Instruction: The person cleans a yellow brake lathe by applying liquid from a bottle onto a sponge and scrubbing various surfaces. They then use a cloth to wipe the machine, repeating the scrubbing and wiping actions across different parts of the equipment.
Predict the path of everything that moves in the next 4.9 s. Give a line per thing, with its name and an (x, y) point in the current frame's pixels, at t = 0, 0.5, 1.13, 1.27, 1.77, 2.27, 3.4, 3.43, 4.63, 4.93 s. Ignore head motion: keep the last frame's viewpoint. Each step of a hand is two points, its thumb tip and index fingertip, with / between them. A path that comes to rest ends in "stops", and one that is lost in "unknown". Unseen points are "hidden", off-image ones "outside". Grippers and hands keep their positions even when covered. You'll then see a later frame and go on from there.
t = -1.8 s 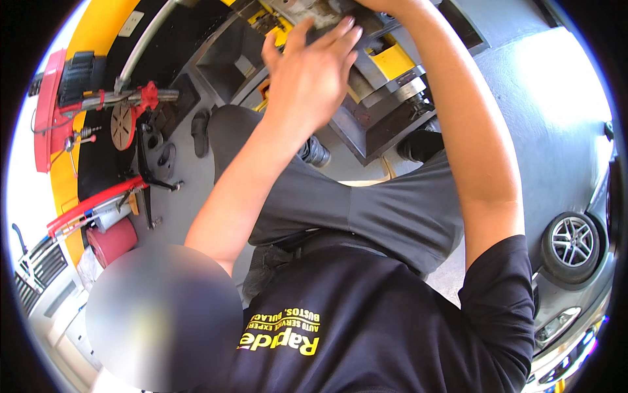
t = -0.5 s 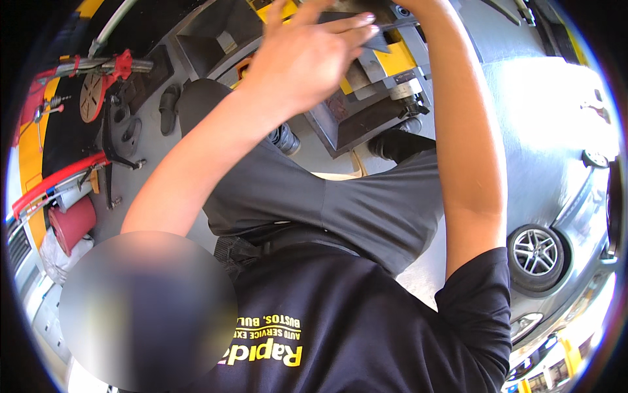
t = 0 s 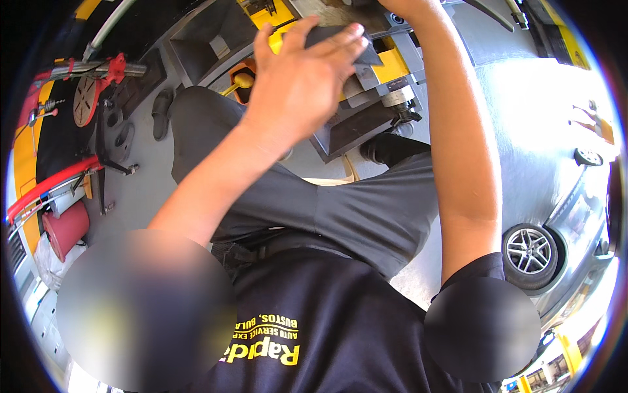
folded dark sandpaper pad: (341, 45) (324, 34) (339, 40) (313, 51) (339, 41) (316, 35) (304, 46) (303, 42) (302, 35) (296, 41)
left hand: (342, 59)/(357, 34) (326, 59)/(349, 31) (324, 60)/(348, 33) (310, 69)/(333, 42) (354, 54)/(363, 27) (330, 59)/(354, 26) (299, 78)/(329, 32) (298, 72)/(327, 27) (271, 61)/(323, 33) (267, 65)/(315, 31)

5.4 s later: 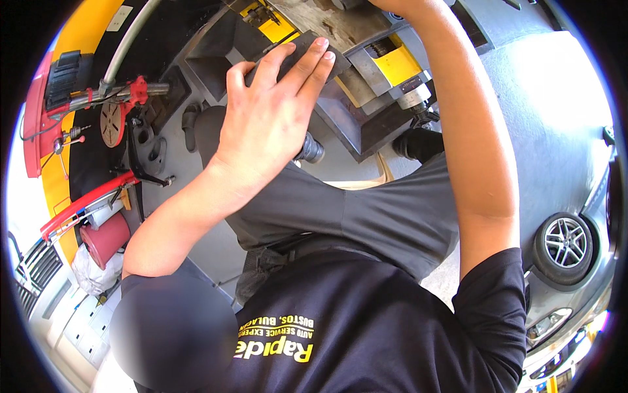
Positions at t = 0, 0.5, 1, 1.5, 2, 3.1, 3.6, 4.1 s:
folded dark sandpaper pad: (302, 59) (297, 53) (292, 46) (272, 24) (250, 5) (283, 3) outside outside
left hand: (288, 88)/(322, 49) (290, 82)/(321, 42) (276, 66)/(308, 31) (275, 64)/(305, 29) (265, 41)/(295, 6) (269, 32)/(301, 1) (261, 21)/outside (247, 22)/outside

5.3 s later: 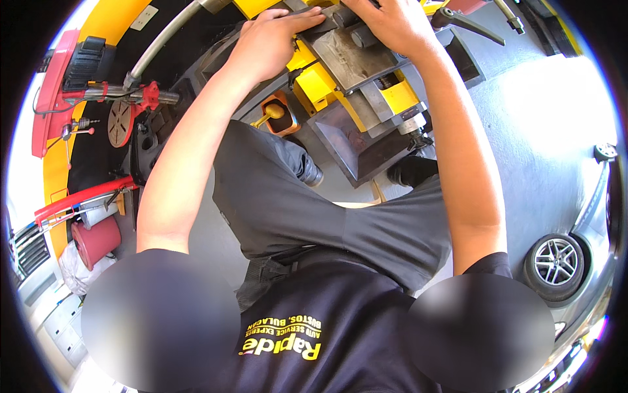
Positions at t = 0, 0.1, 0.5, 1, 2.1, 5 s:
folded dark sandpaper pad: (304, 18) (304, 22) (314, 20) (317, 8) (339, 61) (356, 52)
left hand: (279, 41)/(317, 20) (273, 45)/(316, 24) (288, 42)/(331, 26) (310, 32)/(342, 18) (325, 76)/(358, 56) (341, 75)/(378, 53)

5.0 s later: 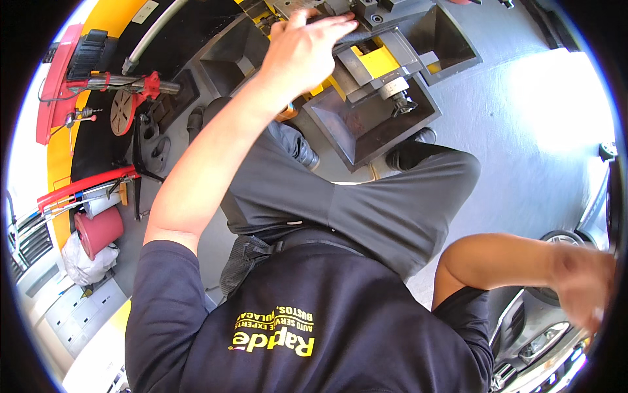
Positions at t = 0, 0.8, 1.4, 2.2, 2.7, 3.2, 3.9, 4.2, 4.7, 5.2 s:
folded dark sandpaper pad: (332, 26) (332, 34) (335, 29) (292, 18) (268, 1) outside outside outside outside (245, 1)
left hand: (318, 49)/(354, 26) (317, 47)/(351, 26) (328, 51)/(358, 30) (289, 39)/(316, 16) (259, 32)/outside (223, 15)/outside (240, 8)/outside (239, 8)/outside (239, 6)/outside (233, 15)/outside

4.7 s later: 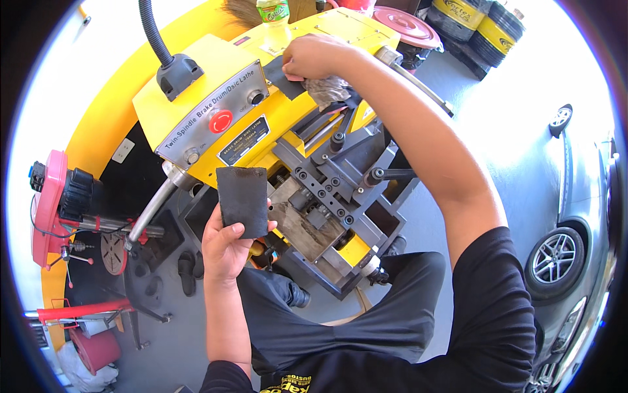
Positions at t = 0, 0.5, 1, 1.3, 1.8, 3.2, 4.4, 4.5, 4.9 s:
folded dark sandpaper pad: (242, 201) (239, 213) (240, 231) (302, 271) (322, 308) hidden (348, 56) (345, 57) (329, 71)
dark gray sandpaper sheet: (284, 79) (276, 84) (315, 183) hidden hidden hidden (269, 55) (268, 55) (276, 74)
dirty round patchwork rag: (329, 91) (320, 88) (357, 178) (338, 284) (337, 324) (270, 275) (254, 314) (253, 314) (258, 298)
left hand: (239, 226)/(244, 191) (236, 238)/(242, 202) (220, 249)/(240, 218) (281, 276)/(292, 251) (310, 305)/(315, 299) (262, 287)/(248, 254) (264, 309)/(257, 277) (264, 309)/(257, 278) (265, 299)/(259, 268)
right hand: (290, 72)/(298, 75) (279, 67)/(273, 60) (358, 132)/(354, 96) (340, 246)/(341, 227) (348, 311)/(348, 283) (371, 164)/(371, 169) (342, 39)/(338, 33) (339, 40)/(334, 35) (323, 54)/(320, 52)

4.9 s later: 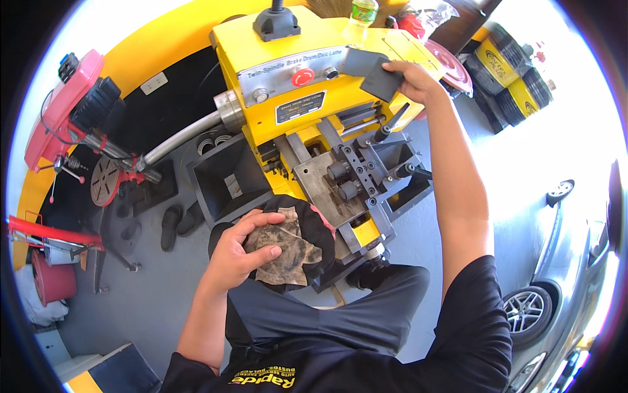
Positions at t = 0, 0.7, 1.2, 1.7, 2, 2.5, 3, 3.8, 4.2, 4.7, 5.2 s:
folded dark sandpaper pad: (383, 79) (398, 51) (389, 63) (402, 49) (383, 50) (400, 59) (371, 64) (410, 86) (418, 260) (396, 306) (390, 316)
dirty round patchwork rag: (285, 244) (288, 239) (276, 234) (279, 239) (276, 241) (279, 243) (282, 245) (291, 242) (314, 217) (327, 212) (317, 190)
clear plastic bottle with green label: (361, 18) (361, 18) (361, 18) (361, 18) (363, 18) (376, 22) (364, 24) hidden hidden hidden hidden
left hand: (281, 252)/(283, 220) (280, 248)/(281, 216) (267, 245)/(268, 214) (268, 250)/(270, 218) (265, 253)/(268, 222) (270, 256)/(271, 224) (272, 258)/(275, 227) (288, 243)/(290, 215) (316, 204)/(310, 180) (340, 224)/(337, 196) (322, 199)/(319, 169)
right hand: (384, 63)/(380, 61) (403, 37)/(398, 35) (389, 48)/(386, 44) (389, 23)/(383, 25) (349, 20)/(361, 11) (366, 24)/(372, 18) (341, 29)/(351, 12) (389, 34)/(393, 32) (398, 219)/(395, 184) (379, 281)/(375, 256) (373, 296)/(367, 272)

